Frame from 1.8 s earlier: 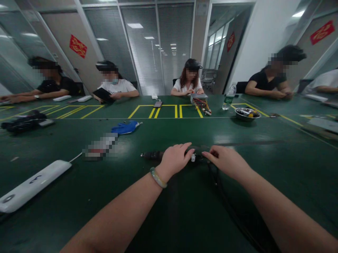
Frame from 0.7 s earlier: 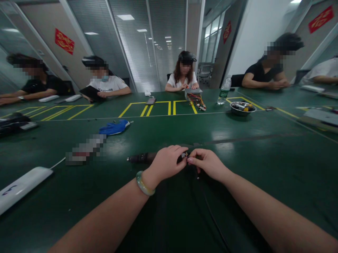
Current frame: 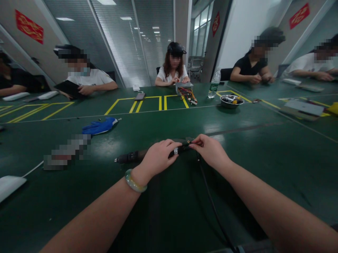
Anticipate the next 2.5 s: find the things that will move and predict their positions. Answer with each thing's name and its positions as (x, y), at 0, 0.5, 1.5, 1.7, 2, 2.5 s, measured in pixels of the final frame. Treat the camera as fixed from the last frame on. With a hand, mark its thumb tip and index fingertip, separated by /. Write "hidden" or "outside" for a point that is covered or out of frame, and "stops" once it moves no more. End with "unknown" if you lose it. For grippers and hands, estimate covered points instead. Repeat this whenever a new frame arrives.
right hand: (191, 145)/(193, 145) (192, 151)/(191, 151) (188, 153)/(188, 153) stops

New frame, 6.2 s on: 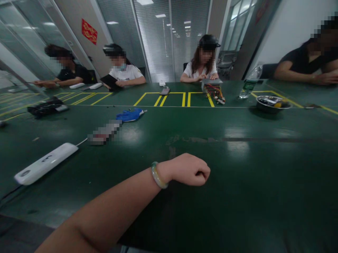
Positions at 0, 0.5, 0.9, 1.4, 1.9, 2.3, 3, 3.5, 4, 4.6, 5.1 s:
electric screwdriver with black cable: hidden (291, 163) (166, 151) (163, 151) (164, 148) (165, 147) (166, 150) (169, 149) (168, 154) (167, 157) (168, 151)
left hand: (203, 179)/(201, 182) (204, 175)/(204, 177) (196, 149)/(202, 144) (195, 143)/(197, 141) (197, 148)/(201, 144) (198, 147)/(205, 133) (193, 155)/(190, 144) (196, 157)/(193, 145) (202, 158)/(198, 151) (203, 162)/(204, 156) (202, 159)/(205, 150)

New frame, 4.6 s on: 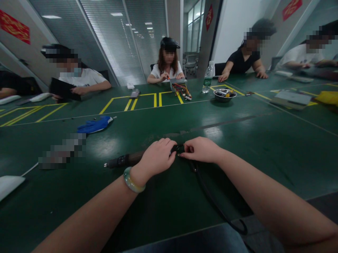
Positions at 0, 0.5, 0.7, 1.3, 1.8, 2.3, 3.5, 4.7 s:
electric screwdriver with black cable: (142, 157) (142, 151) (142, 150) (142, 150) (141, 150) (142, 149) (142, 150) (193, 130)
left hand: (176, 153)/(177, 147) (175, 150)/(177, 142) (175, 150)/(176, 142) (173, 148)/(179, 145) (173, 148)/(177, 135) (172, 148)/(178, 143) (173, 148)/(178, 144) (176, 168)/(176, 172)
right hand: (182, 156)/(189, 155) (182, 157)/(187, 155) (183, 156)/(187, 154) (184, 152)/(187, 152) (183, 137)/(185, 138) (186, 141)/(186, 140) (181, 144)/(182, 144) (223, 126)/(225, 128)

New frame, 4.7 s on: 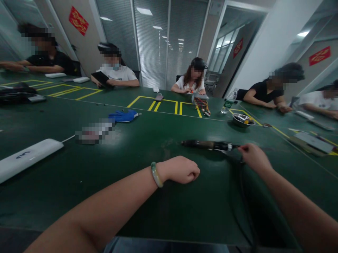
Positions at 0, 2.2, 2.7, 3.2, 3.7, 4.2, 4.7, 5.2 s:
electric screwdriver with black cable: hidden (253, 150) (167, 151) (167, 150) (167, 150) (167, 156) stops
left hand: (193, 176)/(192, 180) (195, 176)/(193, 179) (186, 145)/(183, 144) (187, 145)/(179, 148) (189, 147)/(180, 146) (200, 164)/(199, 152) (195, 162)/(196, 153) (195, 161)/(199, 156)
right hand: (240, 150)/(241, 153) (259, 161)/(263, 152) (191, 159)/(187, 147) (230, 190)/(241, 198) (203, 177)/(214, 181) (203, 169)/(207, 172) (202, 159)/(203, 161) (205, 161)/(204, 162)

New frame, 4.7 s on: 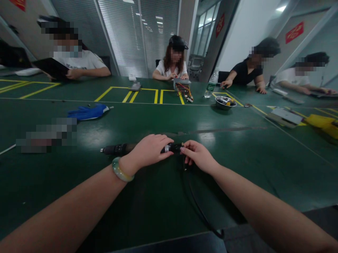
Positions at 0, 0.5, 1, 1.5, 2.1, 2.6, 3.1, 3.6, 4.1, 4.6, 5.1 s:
left hand: (173, 154)/(174, 144) (173, 152)/(177, 146) (173, 153)/(176, 148) (172, 157)/(178, 151) stops
right hand: (180, 149)/(183, 150) (185, 150)/(184, 152) (182, 151)/(180, 151) (183, 156)/(182, 156) (183, 156)/(182, 156) (182, 155)/(181, 155) (183, 150)/(180, 145) (180, 156)/(182, 152) (182, 155)/(182, 156) stops

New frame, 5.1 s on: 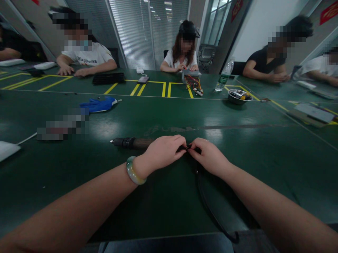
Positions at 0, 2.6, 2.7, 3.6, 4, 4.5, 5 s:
electric screwdriver with black cable: hidden hidden hidden (144, 138) (142, 141) (140, 144) (142, 150)
left hand: (185, 151)/(185, 147) (185, 164)/(188, 161) (183, 155)/(187, 152) (171, 133)/(173, 125) (175, 140)/(176, 134) (173, 147)/(175, 134) (178, 149)/(177, 142)

